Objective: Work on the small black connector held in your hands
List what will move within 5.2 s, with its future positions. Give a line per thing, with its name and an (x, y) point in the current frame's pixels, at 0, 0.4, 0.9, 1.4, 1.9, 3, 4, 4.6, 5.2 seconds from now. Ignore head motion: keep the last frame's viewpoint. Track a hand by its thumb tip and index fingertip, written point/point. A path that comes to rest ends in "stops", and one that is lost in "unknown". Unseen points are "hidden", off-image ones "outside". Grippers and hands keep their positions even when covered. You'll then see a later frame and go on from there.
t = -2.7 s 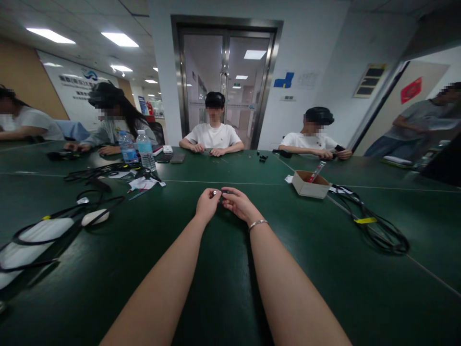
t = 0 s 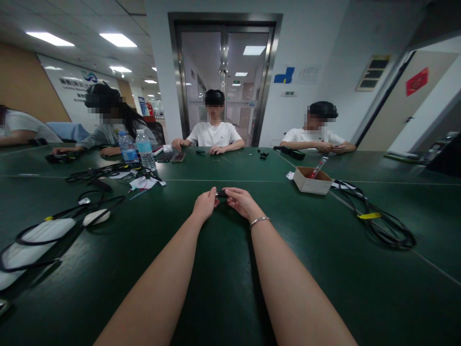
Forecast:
left hand: (215, 187)/(218, 201) (215, 187)/(217, 205) (211, 187)/(215, 202) (211, 187)/(215, 203) (212, 188)/(212, 201) (215, 188)/(214, 192) (214, 190)/(216, 189) stops

